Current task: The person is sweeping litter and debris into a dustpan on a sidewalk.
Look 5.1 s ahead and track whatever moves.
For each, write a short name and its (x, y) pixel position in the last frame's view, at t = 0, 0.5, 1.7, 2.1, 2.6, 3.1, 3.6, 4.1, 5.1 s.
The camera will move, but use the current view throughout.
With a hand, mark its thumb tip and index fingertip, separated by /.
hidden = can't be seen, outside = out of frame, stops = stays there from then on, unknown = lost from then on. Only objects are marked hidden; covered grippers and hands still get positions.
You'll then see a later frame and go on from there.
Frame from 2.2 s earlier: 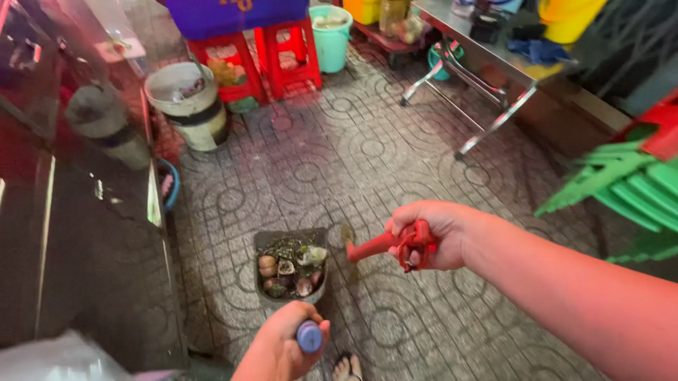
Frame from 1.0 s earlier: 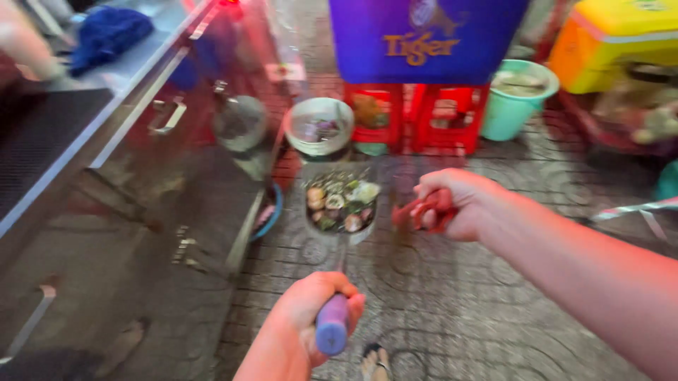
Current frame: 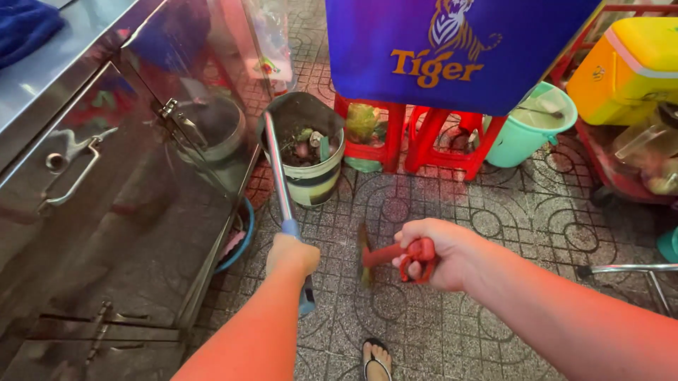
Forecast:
gray dustpan with long blue handle: (284, 143) (288, 141) (270, 164) (282, 260) outside outside outside outside outside
red-handled straw broom: (386, 254) (397, 259) (408, 330) (408, 320) outside outside outside outside outside
left hand: (309, 254)/(292, 250) (332, 254)/(324, 257) (296, 266)/(289, 279) (293, 360)/(291, 379) outside outside outside outside unknown
right hand: (404, 242)/(403, 236) (424, 259)/(417, 264) (444, 347)/(439, 337) (442, 336)/(437, 325) outside outside outside outside outside

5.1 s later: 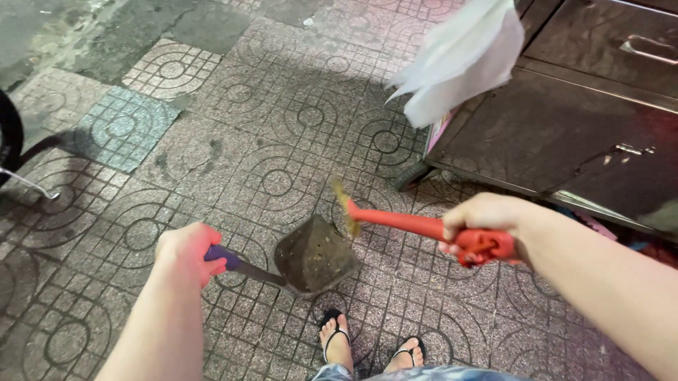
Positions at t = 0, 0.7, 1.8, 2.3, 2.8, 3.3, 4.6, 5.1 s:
gray dustpan with long blue handle: (307, 261) (287, 255) (284, 254) (279, 247) (290, 207) (282, 91) outside outside
red-handled straw broom: (398, 221) (390, 237) (359, 242) (348, 221) (338, 158) (332, 44) outside outside
left hand: (217, 234)/(214, 243) (216, 235)/(218, 241) (223, 218)/(224, 228) (220, 204)/(229, 230) (246, 173)/(253, 179) (243, 77)/(254, 82) outside outside
right hand: (450, 236)/(444, 236) (434, 286)/(433, 280) (413, 281)/(399, 267) (401, 241)/(390, 236) (366, 154)/(368, 160) (376, 51)/(370, 56) outside outside

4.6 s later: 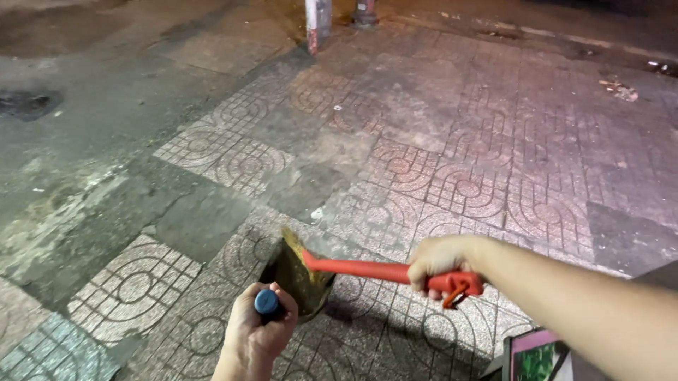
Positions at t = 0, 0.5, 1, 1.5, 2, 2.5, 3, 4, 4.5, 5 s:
gray dustpan with long blue handle: (295, 286) (366, 182) (431, 125) (496, 94) (524, 71) (549, 48) (581, 35) (644, 17) (662, 22) (660, 31)
red-handled straw broom: (360, 269) (422, 176) (484, 121) (550, 89) (572, 65) (594, 39) (634, 23) outside outside outside
left hand: (269, 282)/(271, 285) (343, 171)/(341, 172) (417, 109)/(415, 109) (481, 78)/(481, 78) (512, 56)/(513, 56) (540, 35)/(542, 35) (568, 21)/(569, 22) (633, 6)/(632, 7) (652, 8)/(652, 9) (645, 16)/(646, 18)
right hand: (421, 288)/(419, 289) (466, 192)/(466, 200) (517, 135)/(521, 143) (590, 101)/(589, 108) (608, 74)/(600, 83) (625, 44)/(614, 54) (667, 27)/(659, 35) outside outside outside

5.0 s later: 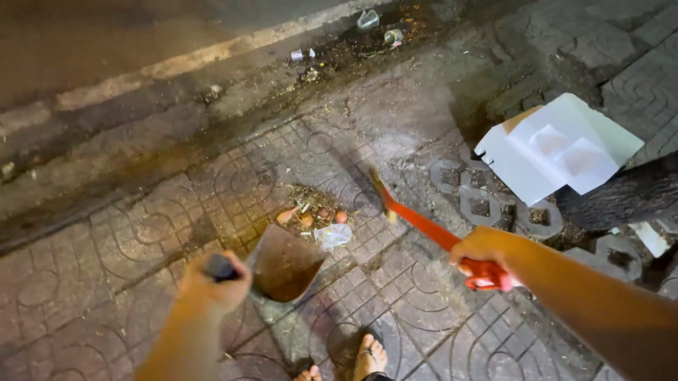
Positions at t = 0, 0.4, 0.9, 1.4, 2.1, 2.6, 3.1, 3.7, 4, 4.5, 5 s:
gray dustpan with long blue handle: (282, 269) (294, 262) (305, 251) (303, 254) (260, 254) (261, 259) (256, 255) (257, 267) (259, 262) (242, 286) (231, 290)
red-handled straw broom: (426, 226) (420, 223) (390, 261) (418, 238) (347, 208) (342, 258) (360, 206) (335, 256) (383, 228) (334, 291) (339, 225)
crumpled clear plastic cup: (333, 236) (333, 236) (320, 238) (257, 253) (257, 253) (257, 253) (250, 263) (256, 270) (248, 274) (235, 298) (226, 302)
pile of orange peels and twigs: (311, 211) (311, 211) (306, 212) (290, 212) (290, 212) (260, 231) (259, 243) (255, 263) (259, 255) (252, 275) (243, 277)
left hand: (214, 254)/(221, 253) (200, 256)/(206, 254) (223, 245)/(239, 240) (204, 243)/(219, 236) (165, 249)/(177, 246) (164, 231)/(171, 231) (162, 272)/(149, 266) (181, 236)/(174, 251) (147, 270)/(137, 273) (148, 272)/(143, 279) (119, 296)/(112, 303)
right hand: (450, 260)/(458, 261) (452, 259)/(453, 253) (450, 289)/(429, 271) (512, 268)/(473, 250) (399, 233)/(383, 227) (438, 275)/(401, 244) (434, 238)/(407, 211) (420, 282)/(382, 262) (460, 271)/(438, 245) (395, 341)/(380, 319) (398, 267)/(384, 242)

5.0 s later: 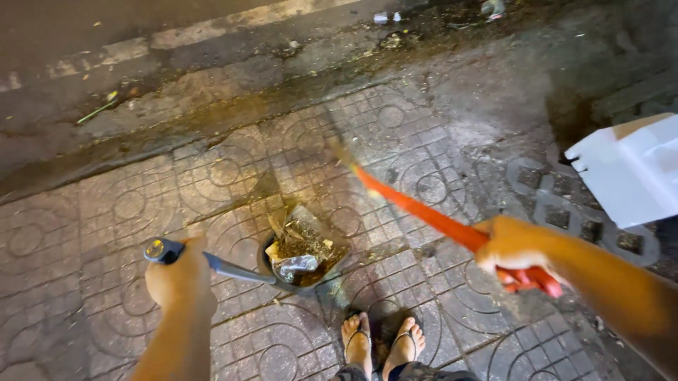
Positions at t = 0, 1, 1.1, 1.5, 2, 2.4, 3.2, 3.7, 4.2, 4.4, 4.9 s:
gray dustpan with long blue handle: (301, 254) (305, 217) (314, 206) (335, 180) (340, 181) (336, 175) (341, 183) (379, 202) (390, 209) (388, 210) (388, 219)
red-handled straw broom: (422, 212) (436, 144) (440, 128) (424, 157) (473, 121) (437, 159) (491, 188) (529, 234) (542, 227) (494, 248) (527, 240)
crumpled clear plastic cup: (298, 266) (304, 224) (315, 212) (338, 181) (341, 180) (335, 176) (338, 191) (372, 212) (389, 220) (385, 219) (390, 229)
pile of orange peels and twigs: (300, 239) (302, 219) (308, 212) (318, 193) (321, 194) (319, 188) (328, 185) (363, 202) (365, 205) (364, 204) (360, 209)
left hand: (203, 237)/(196, 242) (200, 190)/(198, 206) (205, 184)/(203, 199) (254, 138)/(250, 152) (257, 160)/(249, 161) (253, 157)/(246, 154) (273, 168)/(263, 159) (326, 169)/(318, 160) (329, 180)/(320, 171) (328, 176)/(319, 168) (318, 171)/(308, 186)
right hand: (486, 273)/(468, 240) (498, 178)/(486, 174) (490, 152)/(489, 154) (496, 177)/(470, 172) (524, 151)/(517, 147) (525, 182)/(507, 180) (567, 240)/(552, 228) (613, 294)/(603, 283) (572, 284)/(568, 281) (535, 306)/(523, 289) (607, 310)/(579, 283)

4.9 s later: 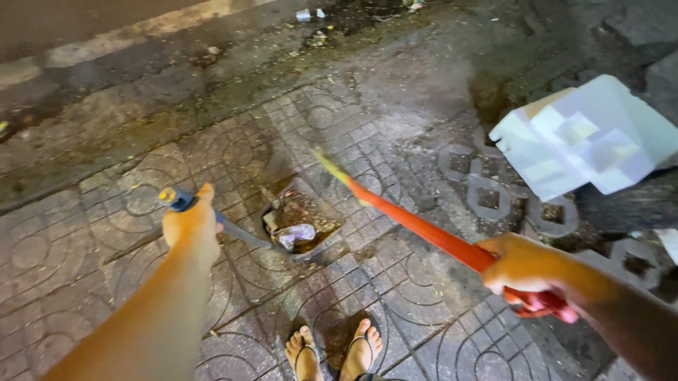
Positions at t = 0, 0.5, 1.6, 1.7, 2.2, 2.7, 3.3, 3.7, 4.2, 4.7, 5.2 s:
gray dustpan with long blue handle: (297, 224) (284, 243) outside outside outside outside outside outside (132, 380) (162, 361) (162, 360)
red-handled straw broom: (422, 228) (421, 228) (280, 364) (313, 337) (168, 350) (293, 320) (247, 315) (210, 301) (250, 274) (258, 326) (325, 336)
crumpled clear plastic cup: (296, 235) (283, 258) outside outside outside outside outside outside outside (163, 375) (167, 372)
pile of orange peels and twigs: (292, 213) (279, 235) outside outside outside outside outside outside (129, 370) (157, 350) (158, 350)
left hand: (208, 186)/(203, 202) (139, 261)/(143, 277) outside outside outside outside outside outside outside outside outside
right hand: (489, 288)/(471, 263) (514, 279)/(484, 252) (356, 373)/(360, 369) (385, 355)/(390, 354) (230, 355)/(244, 354) (348, 350)/(355, 350) (299, 325)/(304, 328) (263, 324)/(269, 321) (296, 277)/(293, 282) (306, 356)/(309, 364) (379, 377)/outside

